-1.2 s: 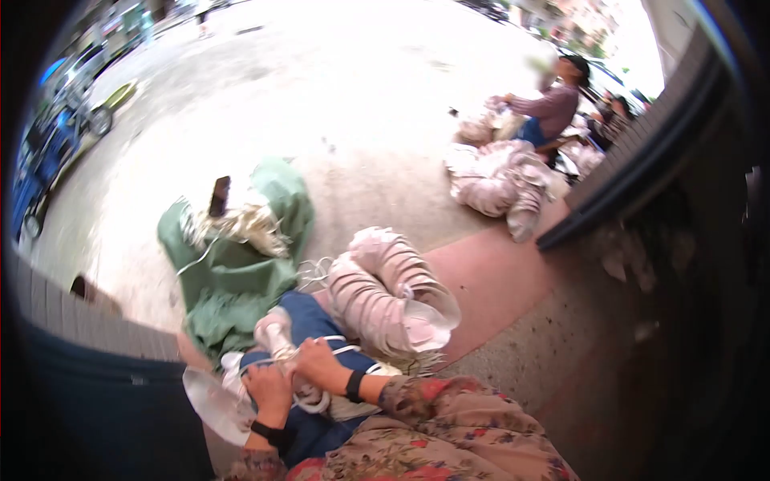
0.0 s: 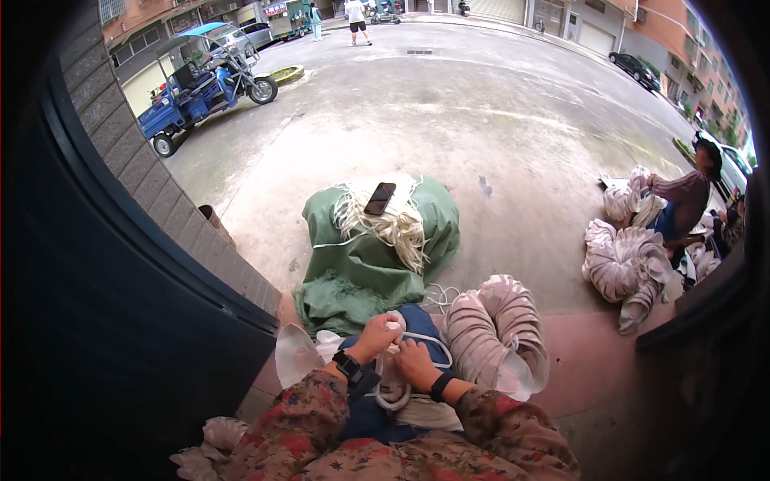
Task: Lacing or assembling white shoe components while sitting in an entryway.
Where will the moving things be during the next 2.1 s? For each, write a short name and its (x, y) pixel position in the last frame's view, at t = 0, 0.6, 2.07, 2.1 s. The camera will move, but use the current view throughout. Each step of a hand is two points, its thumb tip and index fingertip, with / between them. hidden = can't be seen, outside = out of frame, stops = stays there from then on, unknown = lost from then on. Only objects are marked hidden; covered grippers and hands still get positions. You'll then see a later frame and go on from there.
white shoelace: (415, 338) (451, 353) (379, 356) (380, 356)
left hand: (400, 330)/(399, 322) (408, 333)/(409, 321) (363, 356)/(363, 354) (364, 356)/(364, 354)
right hand: (400, 362)/(401, 363) (651, 317)/(642, 305) (398, 366)/(398, 365) (396, 365)/(395, 365)

